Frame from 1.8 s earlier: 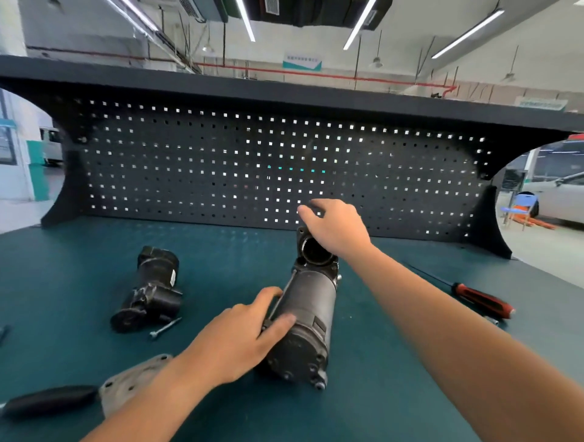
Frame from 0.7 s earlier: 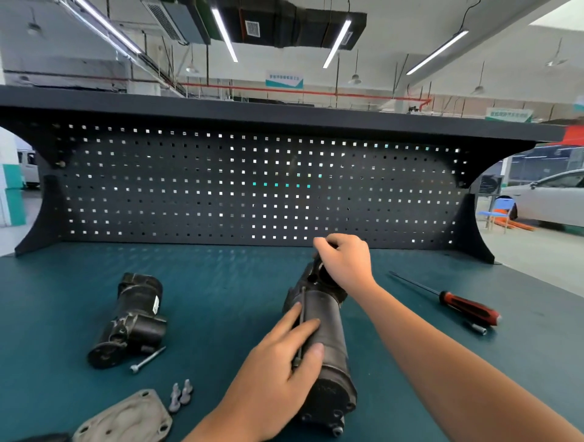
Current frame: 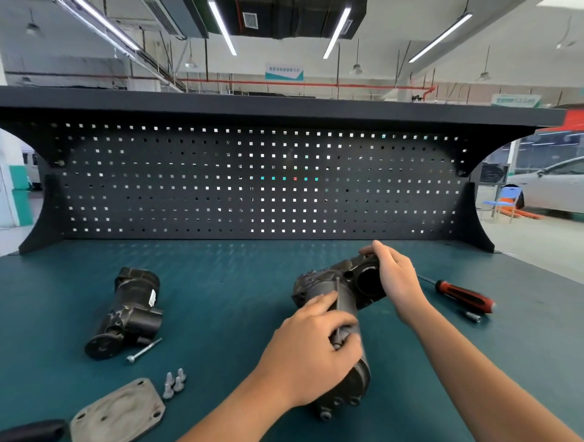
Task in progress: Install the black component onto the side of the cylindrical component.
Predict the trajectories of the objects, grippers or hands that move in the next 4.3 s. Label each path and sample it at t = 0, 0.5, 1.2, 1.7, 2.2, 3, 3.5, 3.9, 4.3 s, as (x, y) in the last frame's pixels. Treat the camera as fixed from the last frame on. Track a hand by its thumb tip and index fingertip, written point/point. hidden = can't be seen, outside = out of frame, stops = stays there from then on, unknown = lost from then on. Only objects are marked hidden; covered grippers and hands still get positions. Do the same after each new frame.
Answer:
gray metal cylindrical motor assembly: (333, 319) (340, 325) (331, 327) (330, 331) (326, 333) (272, 333) (279, 320) stops
black plastic canister component: (128, 313) (128, 313) (128, 313) (128, 313) (128, 313) (128, 313) (136, 301) (130, 301) (114, 298)
left hand: (359, 329)/(363, 310) (367, 333)/(373, 318) (364, 350)/(361, 329) (366, 364)/(355, 347) (364, 360)/(355, 344) (302, 316)/(300, 309) (163, 321)/(121, 294) (154, 304)/(113, 309) (122, 286)/(95, 310)
right hand: (372, 243)/(357, 253) (388, 258)/(375, 263) (382, 276)/(368, 278) (381, 279)/(366, 298) (383, 296)/(391, 322) (342, 321)/(334, 318) (341, 321)/(333, 323) (338, 321)/(331, 323) (336, 321)/(331, 324)

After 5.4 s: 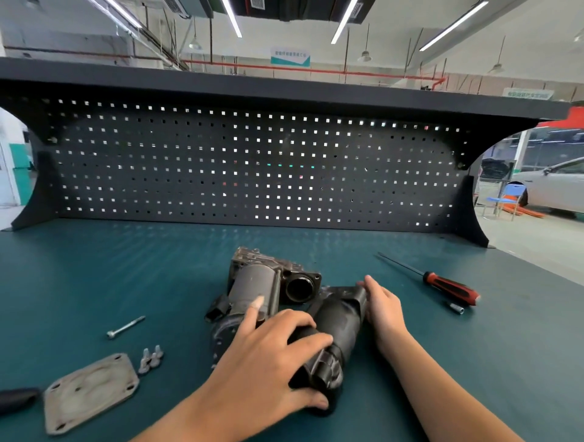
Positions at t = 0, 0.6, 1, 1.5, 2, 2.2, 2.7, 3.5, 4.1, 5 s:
black plastic canister component: (330, 342) (313, 323) (325, 310) (315, 289) (322, 329) (308, 325) (310, 313) (307, 314) (307, 314) (309, 320)
left hand: (328, 423)/(328, 348) (333, 359)/(310, 320) (298, 287)/(296, 293) (267, 232)/(275, 253) (320, 369)/(341, 330) (309, 349)/(347, 323) (316, 399)/(312, 309) (298, 369)/(326, 308) (322, 391)/(327, 335) (305, 383)/(307, 342)
right hand: (361, 278)/(350, 285) (336, 264)/(313, 289) (359, 254)/(324, 274) (349, 275)/(332, 273) (351, 276)/(339, 287) (329, 277)/(321, 298) (320, 282)/(312, 292) (322, 283)/(316, 304) (334, 280)/(324, 294) (327, 286)/(315, 291)

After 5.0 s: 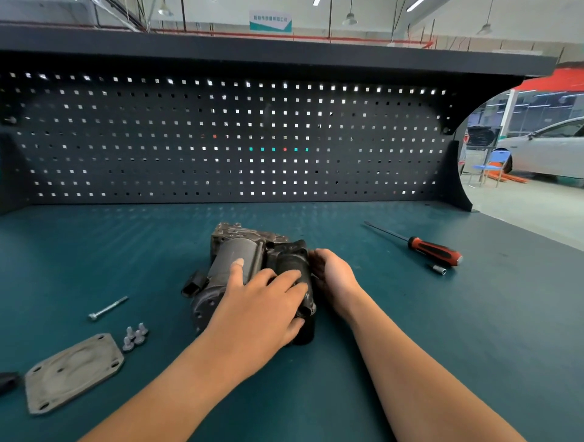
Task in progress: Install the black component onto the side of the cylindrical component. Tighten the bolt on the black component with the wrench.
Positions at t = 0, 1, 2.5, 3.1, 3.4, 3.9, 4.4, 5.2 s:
gray metal cylindrical motor assembly: (230, 272) (211, 269) (207, 260) (208, 259) (208, 261) (206, 283) stops
black plastic canister component: (292, 287) (270, 291) (266, 283) (267, 284) (267, 284) (265, 282) (266, 280) (255, 284)
left hand: (290, 346)/(290, 308) (271, 350)/(286, 316) (262, 346)/(281, 310) (283, 306)/(293, 271) (279, 300)/(291, 266) (275, 299)/(280, 258) (275, 304)/(282, 258) (93, 309)/(116, 302)
right hand: (311, 255)/(299, 260) (294, 245)/(278, 246) (282, 248)/(266, 250) (280, 246)/(266, 247) (280, 247)/(267, 250) (278, 246)/(267, 248) (279, 249)/(267, 251) (279, 250)/(274, 249)

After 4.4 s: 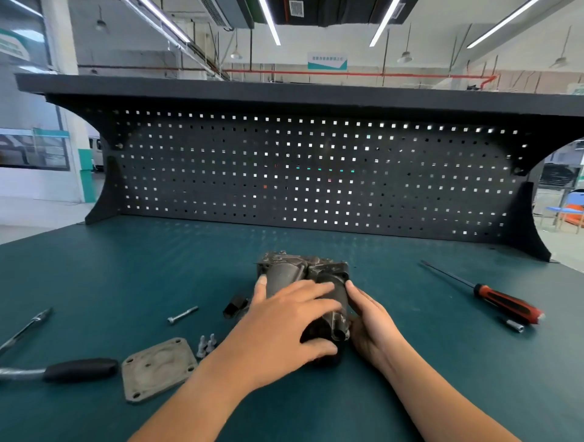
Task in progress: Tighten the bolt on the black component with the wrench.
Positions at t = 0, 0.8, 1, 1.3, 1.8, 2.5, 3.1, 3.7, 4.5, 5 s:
long silver bolt: (182, 314) (183, 313) (207, 282) (332, 273) (343, 281) (341, 281) (344, 279) hidden hidden (338, 282)
left hand: (343, 338)/(351, 293) (170, 314)/(188, 311) (196, 290)/(209, 284) (318, 275)/(329, 275) (342, 284)/(340, 286) (344, 283)/(339, 288) (349, 281)/(343, 283) (350, 274)/(346, 260) (342, 276)/(336, 265) (329, 351)/(319, 285)

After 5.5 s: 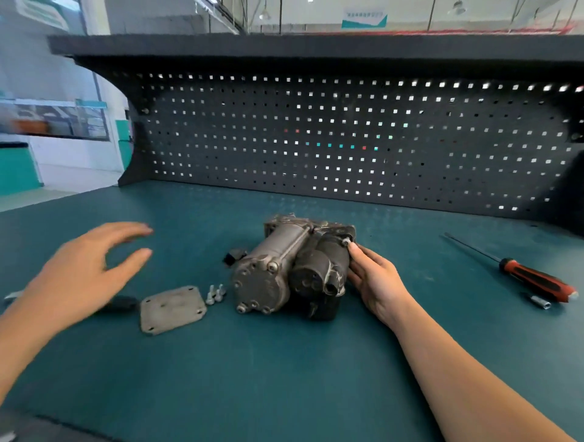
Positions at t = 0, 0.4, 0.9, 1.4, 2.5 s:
gray metal cylindrical motor assembly: (274, 262) (274, 262) (274, 262) (274, 262) (283, 251)
ratchet wrench with black handle: (96, 303) (96, 303) (129, 284) (178, 257) (222, 269)
left hand: (161, 250)/(163, 227) (38, 325)/(45, 295) unknown

